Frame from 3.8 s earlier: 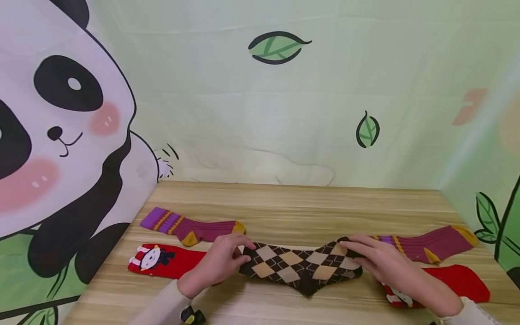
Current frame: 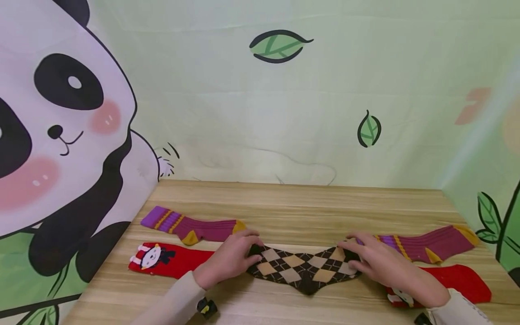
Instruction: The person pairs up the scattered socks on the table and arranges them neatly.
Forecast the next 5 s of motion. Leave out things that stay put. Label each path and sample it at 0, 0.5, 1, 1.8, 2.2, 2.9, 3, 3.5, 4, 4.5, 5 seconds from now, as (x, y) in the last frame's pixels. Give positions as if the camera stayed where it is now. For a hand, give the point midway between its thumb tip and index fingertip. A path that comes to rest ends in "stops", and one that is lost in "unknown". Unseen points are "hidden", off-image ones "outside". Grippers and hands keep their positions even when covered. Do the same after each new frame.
brown argyle sock: (304, 270) (303, 270) (303, 270) (303, 271) (304, 270) (303, 261) (303, 258) (302, 244) (301, 231) (300, 220) (299, 214)
left hand: (260, 245) (269, 249) (278, 263) (276, 268) (275, 268) (276, 257) (276, 254) (277, 241) (277, 230) (276, 219) (275, 213)
right hand: (333, 247) (319, 252) (309, 264) (310, 272) (310, 272) (310, 263) (310, 259) (309, 244) (308, 231) (307, 221) (306, 215)

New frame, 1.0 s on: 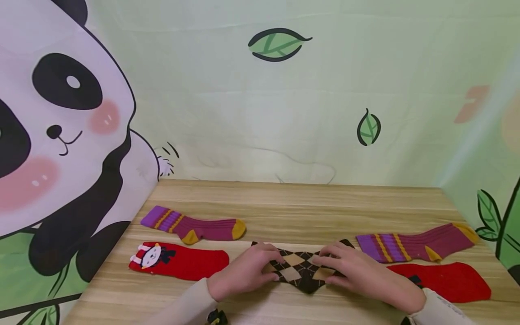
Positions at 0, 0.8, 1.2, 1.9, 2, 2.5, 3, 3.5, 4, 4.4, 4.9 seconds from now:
brown argyle sock: (303, 269) (303, 269) (303, 269) (303, 260) (303, 257) (302, 243) (301, 231) (300, 219) (299, 213) (299, 208) (298, 202)
left hand: (278, 262) (276, 267) (275, 266) (276, 256) (276, 253) (277, 240) (277, 229) (276, 218) (275, 212) (275, 206) (275, 201)
right hand: (309, 263) (310, 271) (310, 270) (310, 261) (310, 258) (309, 243) (308, 230) (307, 220) (306, 214) (304, 207) (304, 202)

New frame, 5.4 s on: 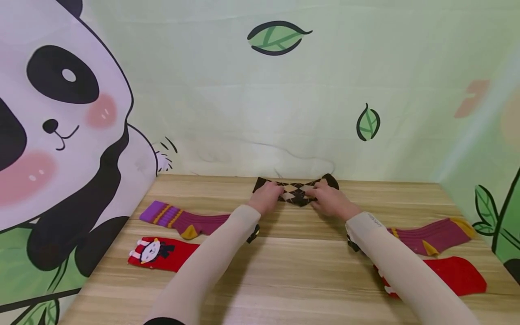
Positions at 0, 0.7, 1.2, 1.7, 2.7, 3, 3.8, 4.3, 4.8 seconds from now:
left hand: (275, 193) (275, 193) (279, 197) (275, 196) (238, 195) (227, 195) (204, 196) (188, 199) (178, 203)
right hand: (302, 197) (302, 197) (298, 197) (288, 197) (260, 199) (253, 200) (232, 208) (223, 211) (219, 214)

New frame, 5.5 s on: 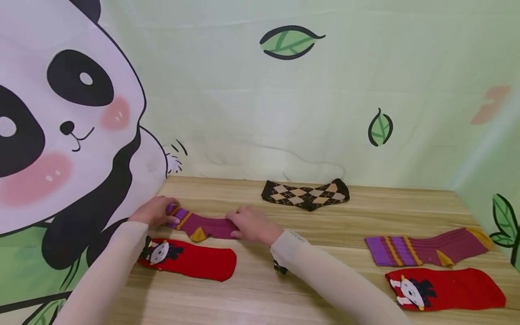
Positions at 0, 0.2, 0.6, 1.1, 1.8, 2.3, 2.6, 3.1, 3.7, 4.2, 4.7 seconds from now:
purple sock with yellow stripes: (201, 226) (201, 225) (202, 226) (203, 226) (203, 227) (205, 229) (205, 230) (204, 229) (202, 228) (210, 226) (218, 226)
left hand: (183, 209) (183, 210) (183, 210) (183, 211) (183, 209) (179, 212) (177, 211) (168, 205) (165, 201) stops
right hand: (229, 222) (228, 223) (229, 223) (229, 223) (228, 225) (234, 227) (234, 227) (232, 225) (231, 221) (237, 219) (244, 218)

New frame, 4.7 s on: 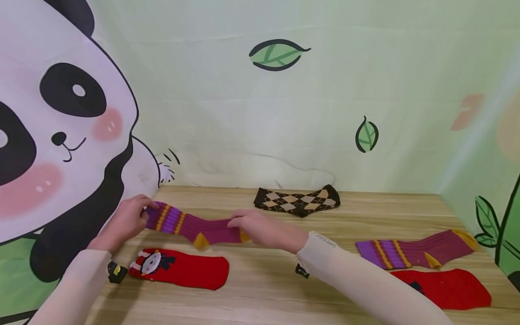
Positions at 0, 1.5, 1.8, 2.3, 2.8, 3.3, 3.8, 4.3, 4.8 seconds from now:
purple sock with yellow stripes: (202, 229) (230, 229) (237, 232) (254, 239) (267, 246) (281, 255) (290, 266) (296, 275) (298, 281)
left hand: (159, 207) (178, 211) (184, 213) (197, 219) (208, 226) (219, 234) (229, 243) (233, 250) (236, 254)
right hand: (236, 225) (275, 221) (283, 222) (301, 228) (314, 235) (332, 243) (336, 253) (340, 259) (342, 266)

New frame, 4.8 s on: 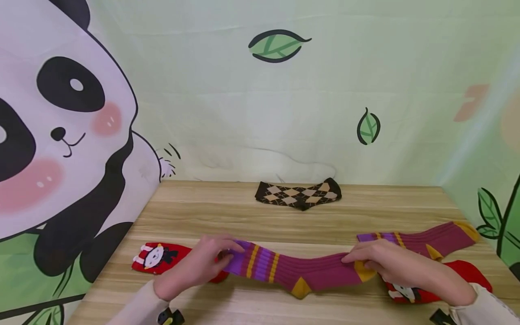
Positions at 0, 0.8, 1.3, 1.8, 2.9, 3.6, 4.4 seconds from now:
left hand: (238, 247) (245, 256) (247, 255) (247, 254) (245, 254) (246, 254) (254, 249)
right hand: (343, 258) (342, 264) (340, 263) (337, 258) (337, 257) (336, 258) (340, 246)

